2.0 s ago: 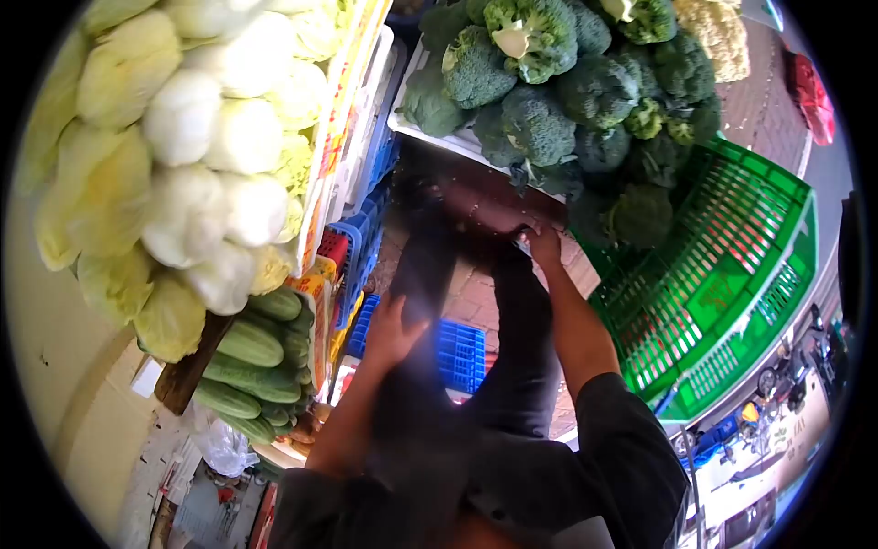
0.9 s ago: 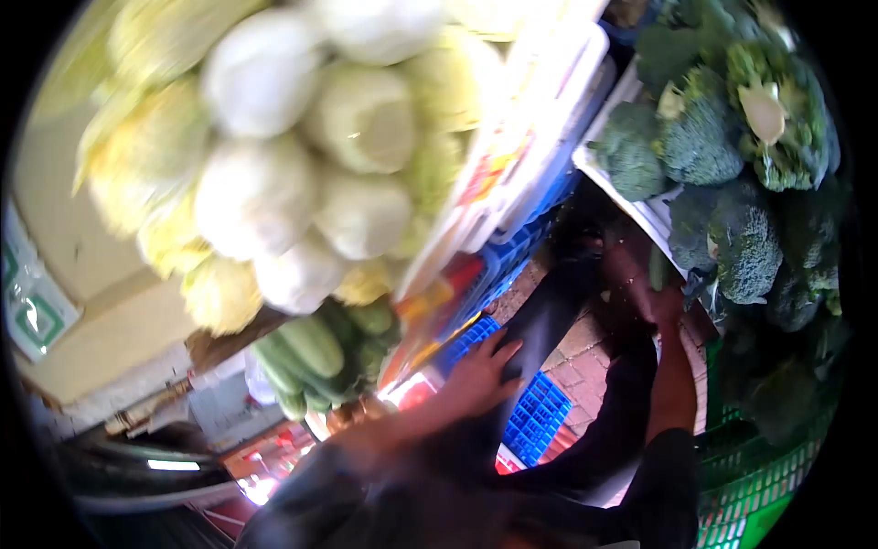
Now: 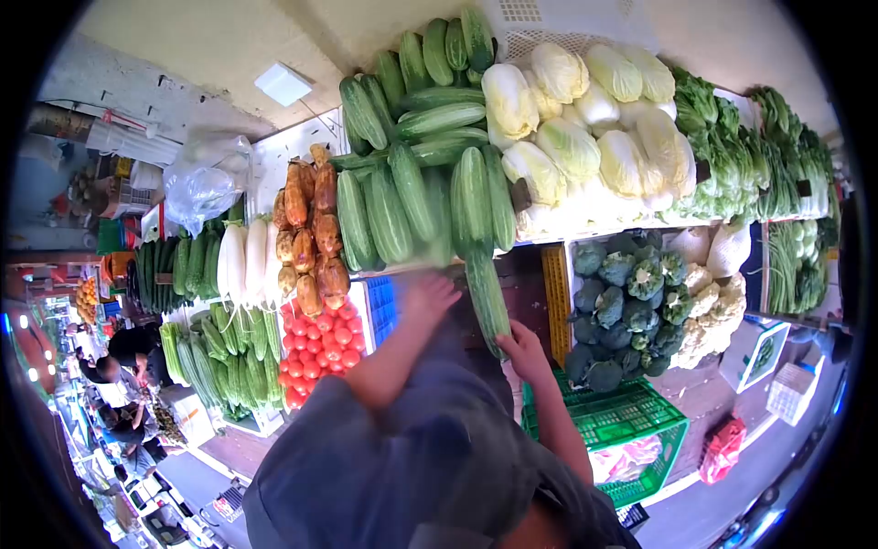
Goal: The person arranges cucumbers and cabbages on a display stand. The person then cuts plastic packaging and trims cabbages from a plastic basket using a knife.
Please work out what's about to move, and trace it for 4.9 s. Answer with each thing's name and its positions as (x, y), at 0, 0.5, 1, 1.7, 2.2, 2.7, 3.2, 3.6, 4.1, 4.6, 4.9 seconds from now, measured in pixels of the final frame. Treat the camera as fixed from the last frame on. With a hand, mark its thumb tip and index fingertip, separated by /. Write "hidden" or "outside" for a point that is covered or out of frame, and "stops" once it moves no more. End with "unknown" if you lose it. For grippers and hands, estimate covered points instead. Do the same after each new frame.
striped green cucumber: (487, 299) (449, 209) (449, 207) (445, 199) stops
dark green cucumber: (444, 99) (444, 99) (444, 99) (444, 99) (444, 99) (444, 99) (406, 81) (451, 101) (429, 58) (444, 53) (448, 51)
left hand: (423, 274)/(443, 273) (428, 267)/(439, 255) (413, 246)/(437, 226) (419, 239)/(444, 224) (429, 252)/(461, 233) (437, 250)/(460, 233) (436, 243)/(462, 228) (434, 237)/(466, 229) (431, 227)/(464, 220) (443, 232)/(469, 223) (446, 230)/(469, 222)
right hand: (499, 336)/(496, 324) (465, 266)/(470, 251) (497, 256)/(515, 248) (482, 228)/(493, 229) (445, 147)/(447, 132) (441, 131)/(434, 108) (391, 69)/(405, 77) (416, 128)/(408, 105) (372, 50)/(388, 42) (395, 74)/(404, 59) (479, 221)/(483, 214)

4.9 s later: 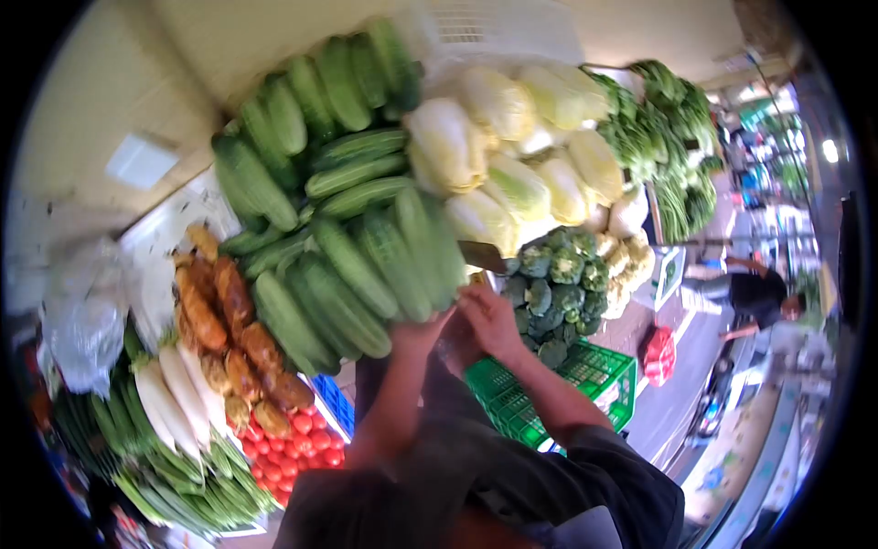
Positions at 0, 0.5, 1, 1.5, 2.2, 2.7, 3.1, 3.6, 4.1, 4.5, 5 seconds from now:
blue-handled knife: hidden (555, 442) (555, 442) (555, 442) (566, 447) (599, 439) (608, 439) (583, 419) (540, 426) (552, 427) (554, 422)
bunch of white and pink plastic wrapping: hidden (576, 416) (576, 416) (576, 416) (576, 416) (576, 416) (576, 416) (577, 416) (543, 405) (531, 415) (516, 428)
left hand: (397, 300)/(416, 283) (385, 303)/(404, 292) (450, 352)/(451, 354) (563, 388)/(554, 384) (601, 412)/(595, 406) (601, 445)/(588, 444) (605, 449)/(601, 449) (583, 429)/(577, 426) (548, 432)/(539, 426) (556, 435)/(550, 435) (557, 430)/(552, 421)
right hand: (462, 303)/(460, 291) (491, 388)/(487, 384) (564, 444)/(560, 436) (567, 451)/(566, 450) (565, 453)/(564, 452) (596, 447)/(595, 444) (593, 479)/(591, 476) (608, 452)/(613, 442) (577, 422)/(584, 404) (544, 449)/(548, 440) (523, 454)/(520, 452)

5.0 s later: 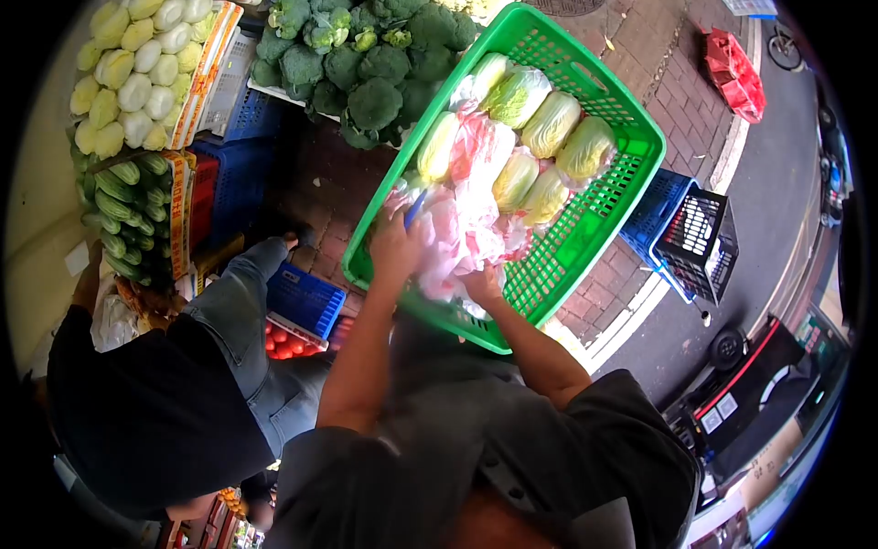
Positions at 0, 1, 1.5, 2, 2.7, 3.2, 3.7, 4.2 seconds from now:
blue-handled knife: (414, 210) (442, 240) (442, 216) (482, 246) (510, 228) (571, 225) stops
bunch of white and pink plastic wrapping: (457, 236) (461, 247) (475, 239) (504, 263) (696, 260) (760, 267) (719, 243) (720, 258)
left hand: (416, 224)/(406, 210) (456, 258)/(456, 264) (444, 228)/(432, 221) (485, 265)/(480, 257) (530, 248)/(528, 231) (582, 239)/(568, 232) stops
right hand: (461, 278)/(458, 276) (467, 269)/(460, 255) (482, 262)/(482, 260) (499, 275)/(495, 273) (716, 295)/(714, 279) (756, 274)/(758, 272) (716, 253)/(721, 255) (713, 232)/(709, 225)

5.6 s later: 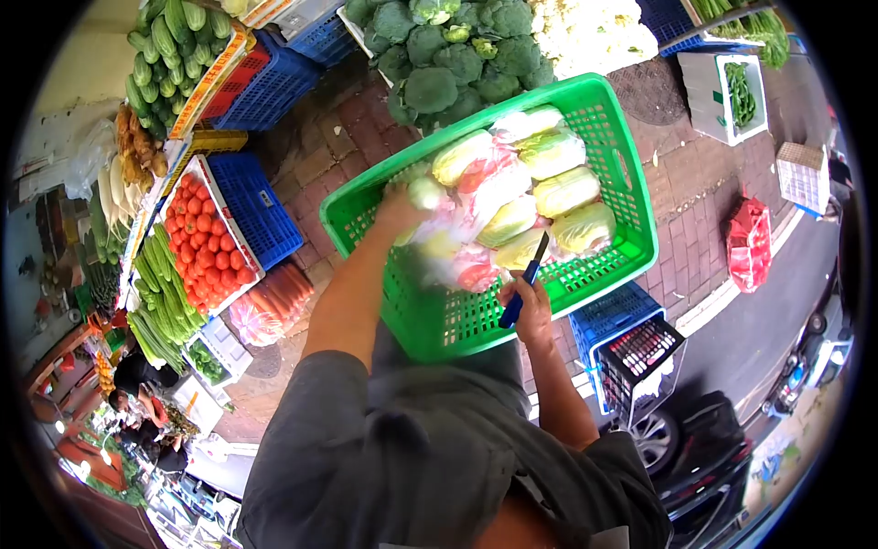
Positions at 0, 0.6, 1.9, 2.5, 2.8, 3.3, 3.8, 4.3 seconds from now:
blue-handled knife: (524, 281) (475, 263) (508, 315) (477, 307) (522, 337) (548, 388) (491, 461) (514, 412)
pale napa cabbage: (420, 199) (412, 233) (422, 264) (454, 257) (452, 261) (454, 309) (469, 345) (480, 363)
pale cabbage leaf: hidden hidden hidden hidden (477, 305) (504, 379) (489, 440) hidden
left hand: (433, 217)/(404, 182) (431, 230)/(438, 207) (401, 219)/(456, 235) (461, 243)/(474, 217) (465, 269)/(476, 228) (458, 334)/(486, 294) (488, 365)/(500, 324) (511, 370)/(507, 339)
right hand: (522, 278)/(512, 274) (444, 264)/(465, 256) (510, 295)/(504, 290) (461, 301)/(489, 294) (494, 330)/(495, 330) (525, 391)/(527, 386) (488, 453)/(483, 453) (505, 417)/(508, 398)

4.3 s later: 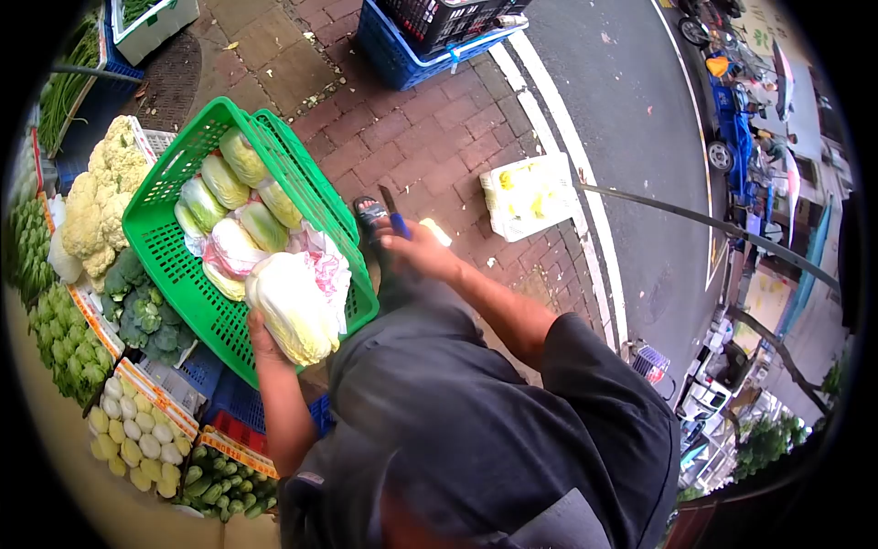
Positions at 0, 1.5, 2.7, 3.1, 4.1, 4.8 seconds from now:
blue-handled knife: (397, 220) (384, 125) (278, 291) (268, 297) (274, 315) (462, 219)
pale napa cabbage: (292, 307) (280, 283) (245, 342) (246, 390) (251, 342) (280, 326)
left hand: (253, 311)/(280, 273) (242, 298)/(260, 267) (216, 360)/(225, 313) (216, 386)/(238, 351) (242, 339)/(223, 321) (253, 332)/(270, 282)
right hand: (389, 241)/(383, 227) (379, 139)/(380, 135) (275, 310)/(266, 291) (273, 304)/(257, 288) (271, 336)/(268, 311) (454, 229)/(459, 221)

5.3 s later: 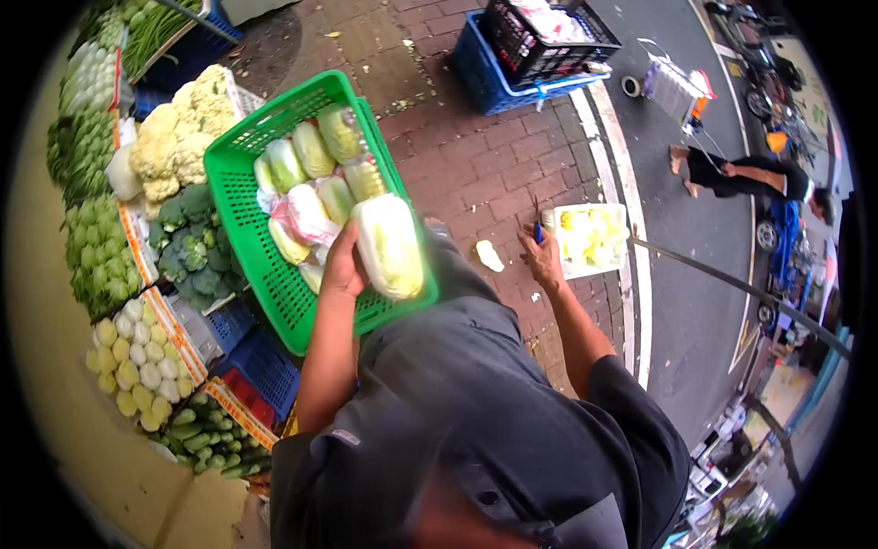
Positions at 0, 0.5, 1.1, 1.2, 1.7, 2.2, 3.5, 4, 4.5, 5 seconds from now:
blue-handled knife: (538, 229) (415, 228) (401, 251) (404, 248) (398, 251) (470, 218) (383, 280) (358, 306) (381, 282) (373, 241)
pale napa cabbage: (388, 247) (372, 242) (352, 255) (354, 256) (353, 257) (357, 285) (346, 325) (330, 327) (311, 355) (246, 391)
left hand: (352, 221)/(375, 208) (337, 232)/(352, 208) (342, 248)/(339, 226) (344, 248)/(339, 226) (349, 248)/(338, 226) (358, 281)/(363, 246) (354, 338)/(342, 296) (341, 343)/(320, 300) (308, 359)/(305, 329) (231, 398)/(233, 383)
right hand: (525, 237)/(528, 232) (395, 253)/(387, 219) (390, 267)/(395, 250) (395, 263)/(399, 248) (389, 260)/(394, 251) (462, 224)/(466, 222) (390, 286)/(389, 280) (364, 314)/(367, 304) (381, 292)/(386, 283) (369, 256)/(377, 252)

